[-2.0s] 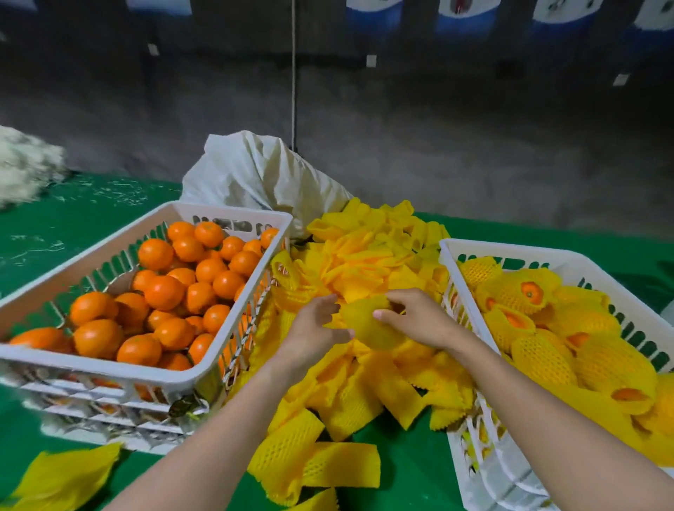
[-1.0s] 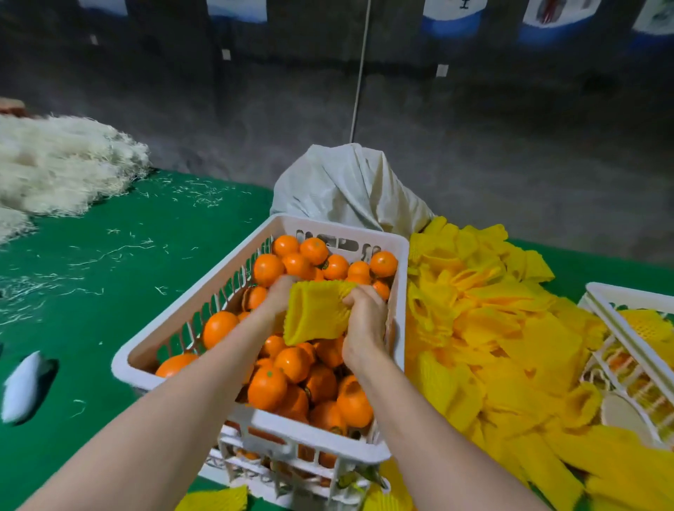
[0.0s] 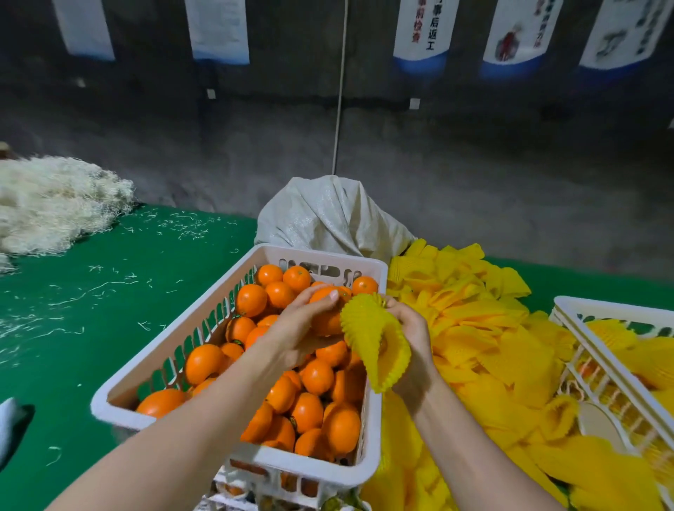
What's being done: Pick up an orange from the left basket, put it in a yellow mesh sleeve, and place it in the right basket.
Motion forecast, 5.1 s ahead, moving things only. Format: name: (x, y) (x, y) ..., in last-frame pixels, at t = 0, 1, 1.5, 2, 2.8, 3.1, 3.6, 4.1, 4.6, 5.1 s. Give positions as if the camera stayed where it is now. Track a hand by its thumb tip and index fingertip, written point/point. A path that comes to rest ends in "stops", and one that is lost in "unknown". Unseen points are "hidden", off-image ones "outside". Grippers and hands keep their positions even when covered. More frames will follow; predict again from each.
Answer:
yellow mesh sleeve: (375, 339) (433, 375) (468, 369) (461, 373) (466, 371) (473, 367) (476, 380) (477, 387) (547, 378) outside
orange: (327, 311) (527, 357) (548, 390) (544, 399) (547, 400) (557, 399) (564, 406) (572, 420) outside outside
left hand: (344, 294)/(343, 284) (521, 336)/(527, 350) (514, 337)/(566, 390) (512, 334)/(533, 376) (517, 329)/(520, 348) (524, 335)/(534, 362) (556, 353)/(572, 381) (573, 370)/(573, 379) (655, 364)/(634, 358) outside
right hand: (369, 311)/(364, 301) (547, 360)/(550, 372) (567, 329)/(571, 368) (595, 348)/(514, 342) (562, 359)/(547, 363) (567, 356)/(560, 367) (592, 368)/(574, 380) (600, 370)/(593, 367) outside outside

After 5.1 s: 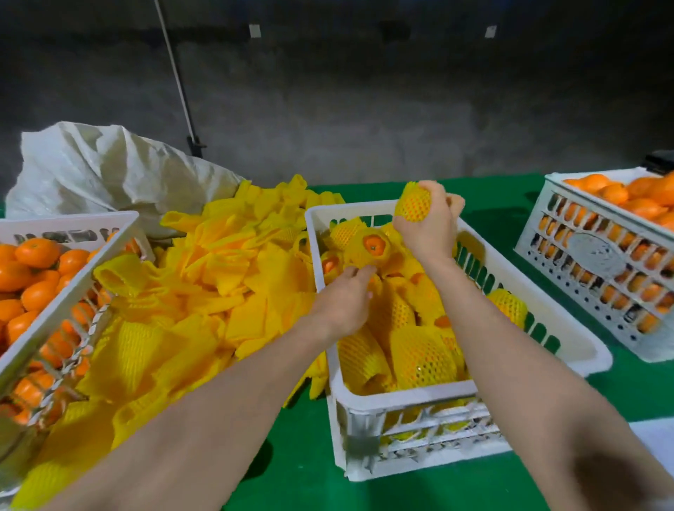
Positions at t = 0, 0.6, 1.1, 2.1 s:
yellow mesh sleeve: (415, 202) (429, 237) stops
yellow mesh sleeve: hidden hidden (112, 361) outside
left hand: (369, 286)/(375, 259) (353, 276)/(362, 272) (83, 268)/(103, 262) outside
right hand: (397, 218)/(418, 185) (392, 239)/(392, 211) (181, 334)/(185, 315) outside

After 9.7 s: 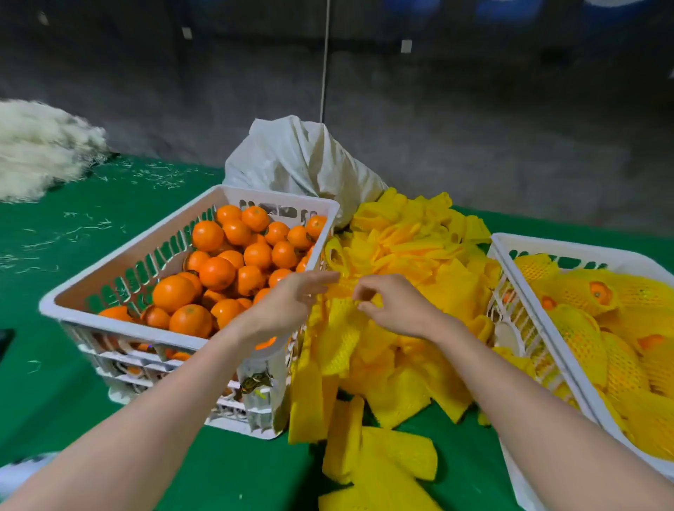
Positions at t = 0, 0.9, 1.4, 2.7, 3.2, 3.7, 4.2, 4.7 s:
yellow mesh sleeve: (339, 335) (236, 254) (274, 255) (430, 315) (445, 307) (429, 302) (435, 299) (438, 304)
orange: (191, 321) (183, 322) (226, 276) (417, 279) (435, 276) (437, 292) (437, 297) (444, 303)
left hand: (301, 307)/(338, 273) (196, 315)/(195, 307) (235, 286)/(235, 260) (437, 294)/(413, 254) (451, 284)/(424, 245) (405, 260)/(442, 264) (410, 253)/(434, 262) (411, 252)/(406, 299)
right hand: (359, 302)/(353, 298) (248, 261)/(238, 259) (275, 237)/(279, 238) (466, 280)/(461, 289) (456, 276)/(452, 277) (455, 255)/(448, 288) (469, 262)/(447, 272) (464, 274)/(419, 280)

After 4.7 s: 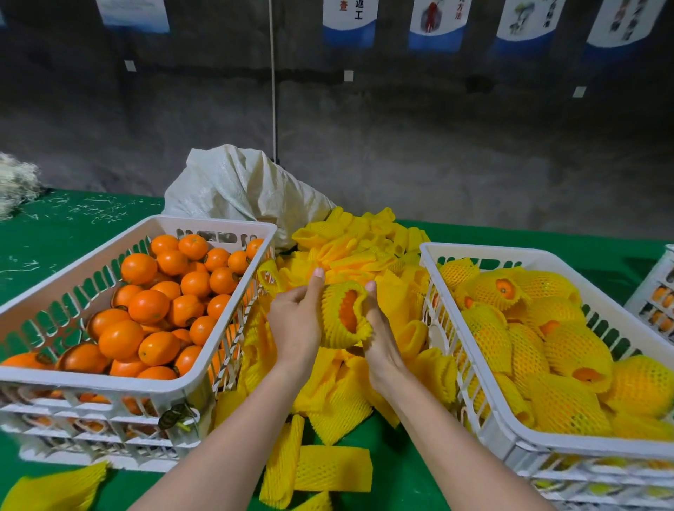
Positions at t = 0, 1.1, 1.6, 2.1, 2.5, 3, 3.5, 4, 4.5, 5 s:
yellow mesh sleeve: (345, 314) (356, 319) (343, 328) (358, 334) (443, 310) (619, 302) (628, 338) (615, 335) stops
orange: (347, 312) (359, 314) (344, 326) (359, 330) (453, 312) (624, 302) (624, 321) (625, 338) stops
yellow mesh sleeve: hidden hidden hidden hidden hidden hidden hidden hidden (285, 377) (294, 310)
left hand: (320, 267)/(315, 312) (330, 280)/(347, 298) (341, 288)/(368, 304) (347, 297)/(364, 302) (395, 299)/(418, 301) (558, 358)/(553, 319) (567, 368)/(563, 332) (401, 284)/(407, 282) (276, 310)/(284, 307) (288, 309)/(294, 288)
right hand: (365, 283)/(329, 293) (369, 295)/(344, 290) (361, 309)/(356, 287) (341, 333)/(351, 296) (420, 312)/(438, 283) (582, 297)/(615, 276) (592, 322)/(619, 313) (414, 320)/(408, 308) (301, 387)/(303, 351) (312, 293)/(300, 278)

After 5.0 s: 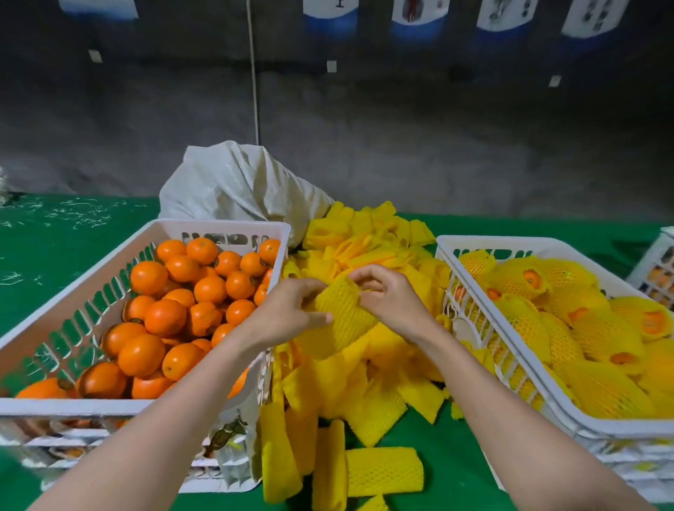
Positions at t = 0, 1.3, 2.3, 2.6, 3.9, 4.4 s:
yellow mesh sleeve: (339, 314) hidden (335, 318) (372, 311) (379, 317) (386, 321)
orange: (165, 317) hidden (313, 285) (353, 285) (380, 318) (391, 320)

